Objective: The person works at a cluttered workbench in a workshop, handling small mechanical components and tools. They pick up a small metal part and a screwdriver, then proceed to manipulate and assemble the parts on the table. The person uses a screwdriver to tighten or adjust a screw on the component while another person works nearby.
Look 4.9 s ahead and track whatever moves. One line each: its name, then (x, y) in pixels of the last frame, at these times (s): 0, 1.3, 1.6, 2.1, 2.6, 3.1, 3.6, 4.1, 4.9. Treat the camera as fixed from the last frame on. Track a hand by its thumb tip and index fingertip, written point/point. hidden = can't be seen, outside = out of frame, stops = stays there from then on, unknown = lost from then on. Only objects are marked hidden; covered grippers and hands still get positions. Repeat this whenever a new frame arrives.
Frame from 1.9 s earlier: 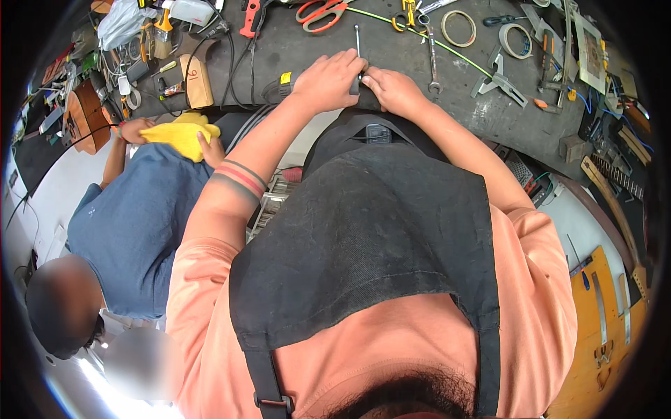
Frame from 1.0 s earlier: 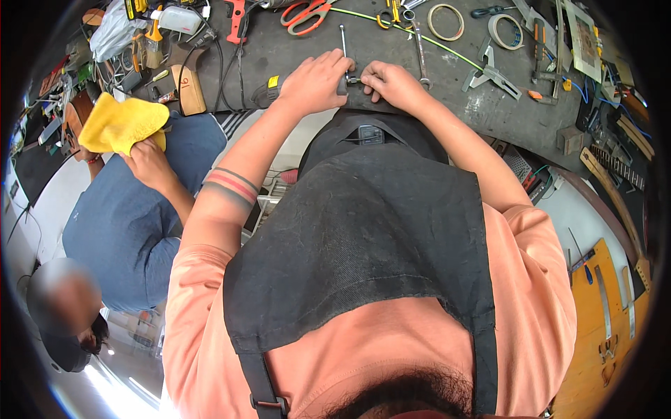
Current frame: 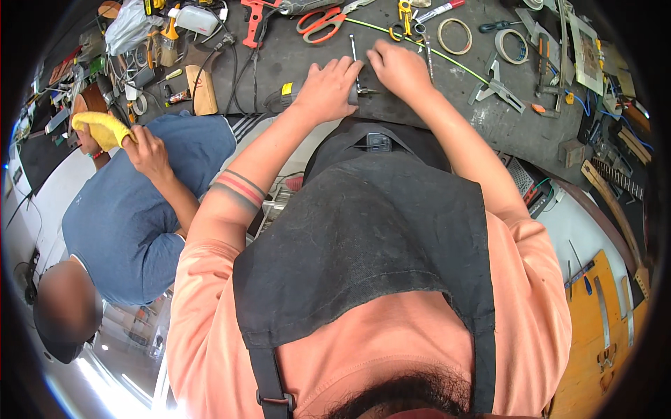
large steel combination wrench: (429, 58) (440, 63) (452, 112) (420, 134) (383, 126) (376, 127) (371, 101) (369, 52) (368, 48)
right hand: (368, 54)/(378, 56) (430, 63)/(440, 64) (443, 82)/(440, 93) (412, 121)/(410, 128) (379, 116)/(381, 121) (374, 117)/(377, 121) (367, 88)/(376, 94) (360, 4)/(370, 1) (365, 49)/(371, 50)

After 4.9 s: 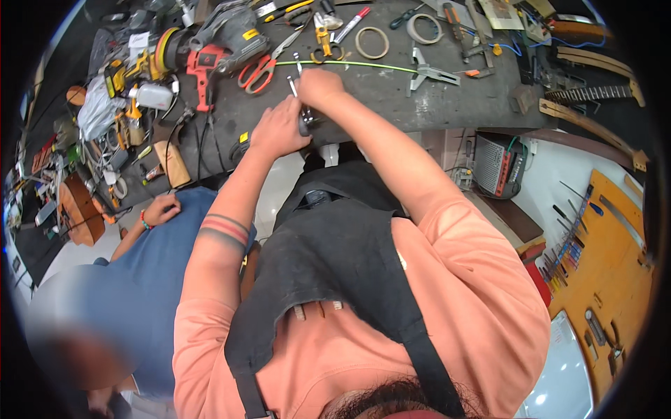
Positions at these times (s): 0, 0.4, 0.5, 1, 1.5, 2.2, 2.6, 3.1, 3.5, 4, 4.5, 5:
large steel combination wrench: (301, 84) (319, 84) (325, 101) (325, 106) (310, 92) (303, 85) (316, 69) (322, 100) (321, 104) (314, 93) (302, 80) (306, 82)
right hand: (300, 86)/(307, 86) (311, 75)/(319, 77) (320, 95)/(325, 97) (315, 109)/(321, 107) (301, 82)/(313, 73) (291, 60)/(305, 53) (304, 49)/(316, 52) (315, 102)/(321, 98) (313, 107)/(319, 103) (305, 94)/(314, 88) (289, 51)/(297, 40) (298, 65)/(313, 63)

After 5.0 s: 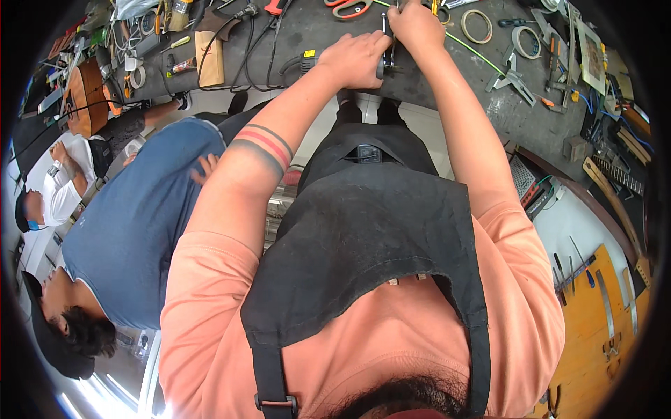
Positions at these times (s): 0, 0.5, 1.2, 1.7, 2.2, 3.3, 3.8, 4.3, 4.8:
large steel combination wrench: (395, 29) (416, 29) (410, 41) (394, 30) (428, 46) (406, 39) (398, 28) (426, 54) (416, 48)
right hand: (396, 9)/(410, 15) (413, 20)/(419, 29) (398, 41)/(407, 44) (393, 10)/(404, 19) (424, 36)/(428, 41) (401, 33)/(413, 34) (398, 10)/(403, 15) (423, 44)/(427, 53) (412, 38)/(419, 44)

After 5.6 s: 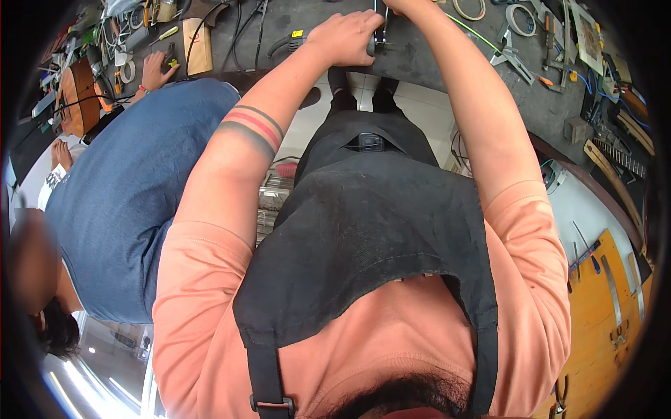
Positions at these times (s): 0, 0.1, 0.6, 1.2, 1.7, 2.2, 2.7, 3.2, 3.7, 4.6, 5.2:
large steel combination wrench: (386, 13) (404, 10) (411, 23) (398, 14) (392, 11) (411, 17) (399, 16) (384, 14) (441, 31) (431, 31) (431, 31)
right hand: outside outside (409, 16)/(414, 24) outside/(407, 6) outside (411, 4)/(420, 15) (399, 3)/(408, 13) outside outside (387, 39)/(387, 44) (383, 40)/(385, 48)

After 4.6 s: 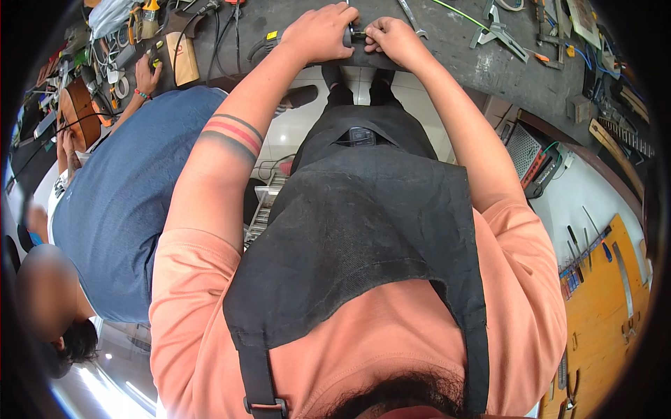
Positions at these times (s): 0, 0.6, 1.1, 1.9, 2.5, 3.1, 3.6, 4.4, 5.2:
large steel combination wrench: (410, 16) (410, 16) (410, 16) (403, 11) (404, 22) (381, 25) (372, 7) (361, 0) outside
right hand: (366, 28)/(367, 34) (363, 30)/(367, 38) (364, 32)/(369, 26) (389, 3)/outside (386, 17)/(398, 22) (370, 26)/(384, 28) (361, 7)/(374, 11) outside outside

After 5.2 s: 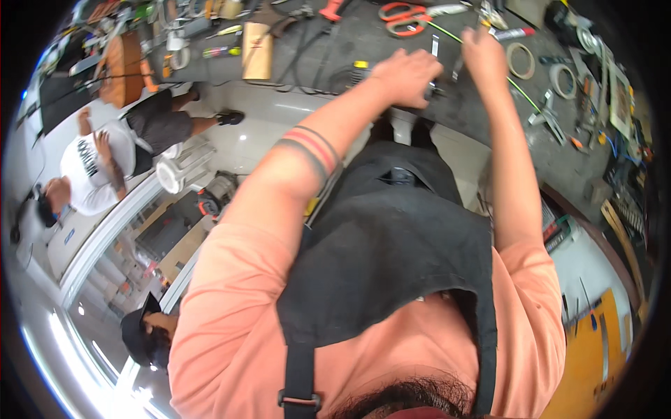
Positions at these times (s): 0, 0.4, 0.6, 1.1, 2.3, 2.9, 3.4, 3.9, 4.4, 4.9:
large steel combination wrench: (468, 47) (478, 101) (469, 100) (458, 75) (446, 59) (464, 85) (444, 59) (452, 43) (463, 71) (429, 58)
right hand: (466, 29)/(474, 39) (476, 93)/(468, 98) (468, 96)/(461, 100) (454, 69)/(458, 72) (449, 35)/(458, 43) (456, 79)/(459, 85) (440, 40)/(448, 56) (458, 25)/(460, 35) (459, 66)/(462, 75) (430, 49)/(430, 53)

